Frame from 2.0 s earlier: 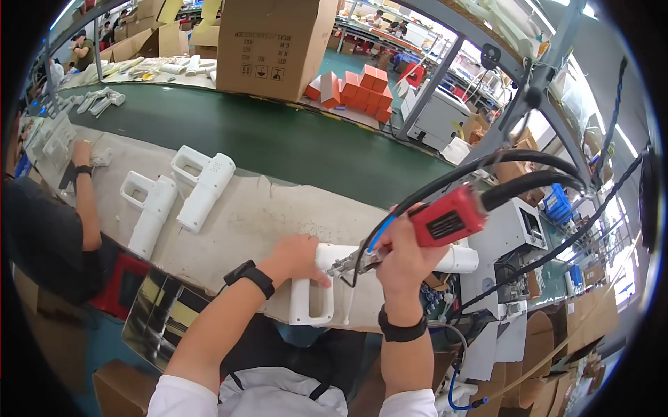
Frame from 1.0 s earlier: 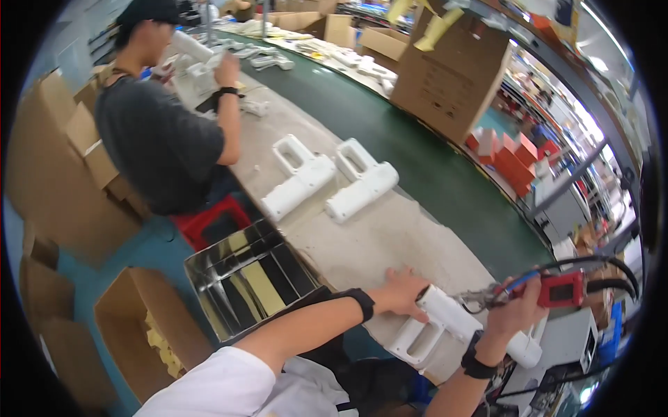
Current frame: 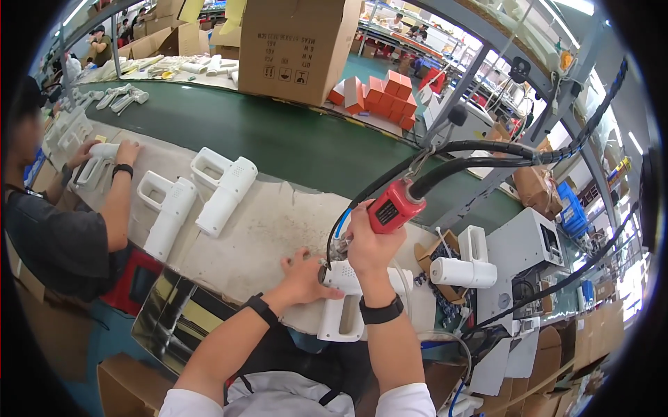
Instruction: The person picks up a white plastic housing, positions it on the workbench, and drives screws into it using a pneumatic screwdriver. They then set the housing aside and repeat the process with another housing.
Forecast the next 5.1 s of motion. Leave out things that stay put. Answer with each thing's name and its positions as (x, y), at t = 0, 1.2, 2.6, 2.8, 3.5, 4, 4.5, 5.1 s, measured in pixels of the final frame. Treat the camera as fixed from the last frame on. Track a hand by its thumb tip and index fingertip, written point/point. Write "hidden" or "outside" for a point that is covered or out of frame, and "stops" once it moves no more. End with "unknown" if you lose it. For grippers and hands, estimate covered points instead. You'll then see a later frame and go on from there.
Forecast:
red pneumatic screwdriver: (388, 211) (497, 227) (477, 260) (441, 257) (438, 250) (432, 246) (444, 231) (444, 231)
white plastic housing: (350, 285) (359, 271) (358, 242) (364, 242) (358, 242) (356, 240) (315, 326) (379, 402)
left hand: (344, 297)/(332, 260) (347, 295)/(333, 246) (346, 276)/(331, 232) (349, 276)/(334, 235) (348, 275)/(335, 238) (340, 271)/(331, 235) (266, 341)/(277, 296) (253, 274)/(257, 231)
right hand: (363, 206)/(364, 205) (434, 225)/(433, 219) (443, 255)/(448, 251) (418, 253)/(424, 248) (395, 246)/(397, 246) (402, 244)/(410, 236) (352, 355)/(361, 325) outside/(394, 410)

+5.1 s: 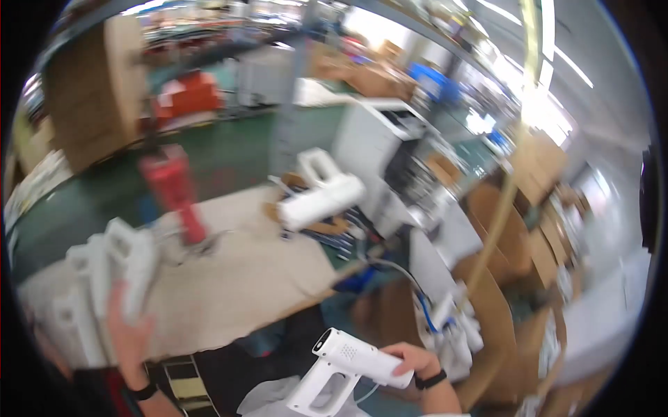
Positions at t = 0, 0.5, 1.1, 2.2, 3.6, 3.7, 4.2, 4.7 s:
red pneumatic screwdriver: (175, 193) (175, 193) (175, 193) (233, 197) (242, 199) (233, 206) (250, 182) (216, 188)
white plastic housing: (350, 362) (453, 356) hidden hidden hidden hidden hidden hidden
white plastic housing: (136, 266) (147, 262) (206, 274) (180, 294) (179, 293) (178, 293) (211, 282) (220, 281)
left hand: (151, 326)/(127, 290) (153, 316)/(137, 284) (241, 318)/(247, 290) (227, 297)/(206, 272) (223, 287)/(202, 270) (222, 291)/(201, 267) (210, 310)/(189, 284) (221, 304)/(195, 274)
right hand: (392, 375)/(372, 359) (462, 377)/(447, 377) (260, 308)/(256, 263) (182, 212)/(187, 213) (184, 218)/(188, 220) (185, 223)/(188, 225) (174, 201)/(175, 197) (168, 202)/(171, 205)

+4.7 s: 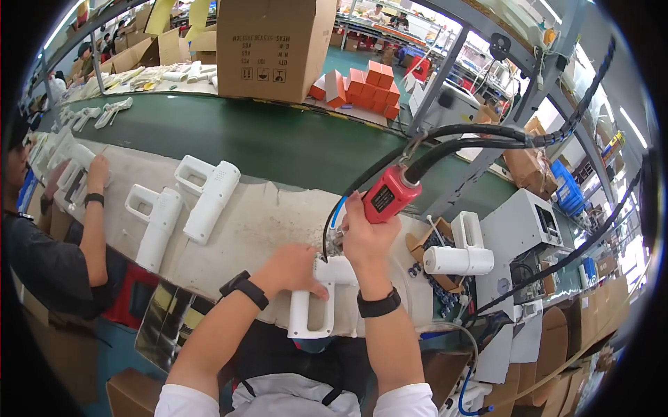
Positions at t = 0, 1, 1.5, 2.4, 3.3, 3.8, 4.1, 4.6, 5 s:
red pneumatic screwdriver: (383, 199) (397, 226) (434, 231) (463, 258) (410, 230) (433, 212) (423, 203) (402, 199) (374, 201)
white plastic housing: (326, 274) (329, 264) (330, 264) (333, 268) (327, 269) (350, 276) (350, 275) (346, 277) (346, 279)
left hand: (322, 296)/(311, 257) (325, 281)/(311, 243) (331, 280)/(338, 269) (329, 280)/(333, 272) (320, 284)/(310, 251) (336, 297)/(323, 250) (337, 300)/(323, 255) (333, 298)/(321, 259) (336, 301)/(320, 262)
right hand: (355, 194)/(355, 198) (365, 220)/(366, 221) (393, 224)/(394, 217) (407, 240)/(410, 235) (382, 220)/(393, 213) (398, 196)/(401, 189) (390, 187)/(398, 180) (365, 191)/(371, 187) (345, 197)/(348, 201)

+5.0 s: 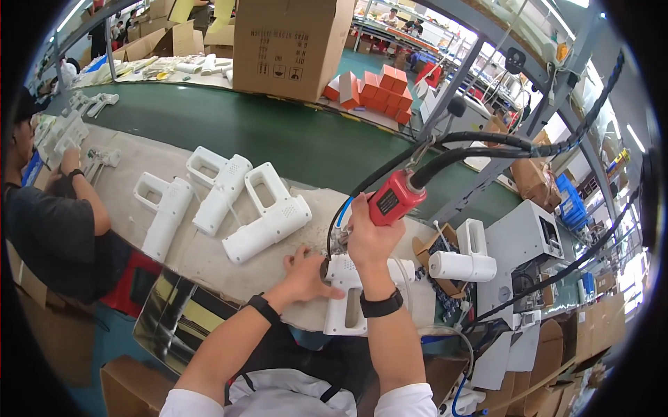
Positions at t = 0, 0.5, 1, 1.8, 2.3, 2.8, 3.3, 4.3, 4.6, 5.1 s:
red pneumatic screwdriver: (389, 202) (426, 221) (399, 226) (440, 235) (429, 244) (451, 247) (371, 241) (377, 176) stops
white plastic housing: (353, 278) (356, 269) (355, 273) (359, 262) (357, 237) (353, 237) (343, 233) (364, 365) outside outside
white plastic housing: (271, 222) (271, 222) (271, 222) (271, 222) (271, 222) (271, 222) (271, 222) (271, 222) (258, 217) (272, 223)
left hand: (342, 299)/(327, 260) (344, 299)/(329, 248) (348, 301)/(329, 250) (353, 287)/(332, 241) (345, 265)/(326, 221) (344, 263)/(325, 222) (341, 256)/(332, 227) (244, 305)/(252, 259) (218, 262)/(217, 227) (241, 275)/(235, 238)
right hand: (361, 196)/(363, 200) (387, 216)/(395, 212) (373, 222)/(378, 221) (410, 229)/(414, 227) (413, 242)/(418, 240) (412, 245)/(418, 235) (349, 244)/(357, 237) (406, 391)/(393, 379) outside outside

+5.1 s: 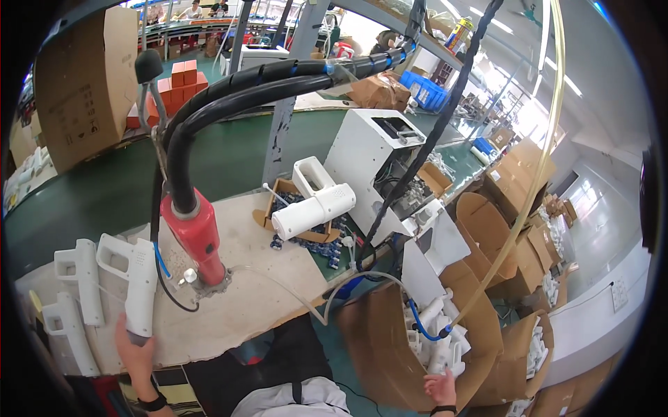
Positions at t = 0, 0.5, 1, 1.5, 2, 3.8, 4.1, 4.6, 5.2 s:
red pneumatic screwdriver: (196, 238) (196, 238) (203, 177) (299, 197) (283, 194) (253, 180) (229, 193) (278, 187) (296, 177)
white plastic housing: (139, 279) (160, 271) (161, 266) (182, 291) (184, 294) (215, 290) (216, 290) (218, 278) (211, 282)
left hand: (149, 341)/(122, 313) (181, 324)/(174, 284) (188, 312)/(197, 283) (230, 297)/(213, 274) (227, 298)/(211, 281) (217, 316)/(187, 289) (219, 317)/(190, 291) (217, 304)/(192, 276) (209, 310)/(175, 282)
right hand: (447, 371)/(429, 377) (258, 342)/(264, 289) (187, 197)/(198, 182) (251, 213)/(253, 209) (209, 206)/(211, 205) (169, 206)/(171, 204) (160, 216)/(165, 217) (177, 221)/(183, 217) (184, 212)/(191, 203)

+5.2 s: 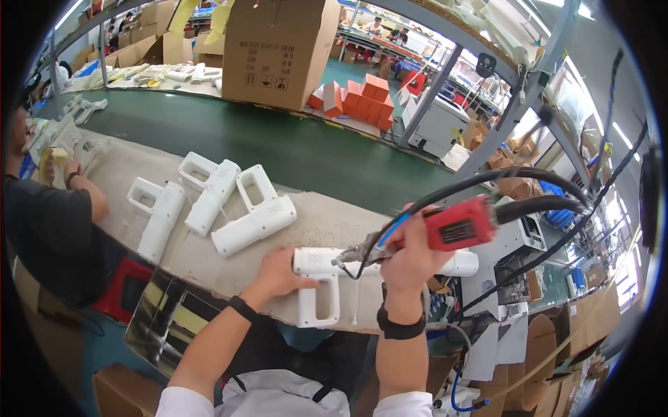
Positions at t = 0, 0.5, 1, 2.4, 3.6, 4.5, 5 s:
red pneumatic screwdriver: (447, 228) (393, 200) (423, 219) (383, 230) (409, 242) (413, 228) (413, 228)
white plastic housing: (324, 268) (333, 279) (336, 270) (337, 271) (337, 237) (299, 269) (377, 374)
left hand: (316, 287)/(297, 249) (326, 294)/(308, 258) (329, 283)/(306, 248) (335, 299)/(310, 252) (326, 269)/(306, 231) (261, 290)/(258, 244) (233, 272)/(236, 232)
right hand: (407, 210)/(412, 208) (360, 193)/(362, 193) (376, 205)/(384, 199) (358, 224)/(362, 223) (369, 237)/(375, 228) (384, 295)/(429, 272) (411, 398)/(400, 388)

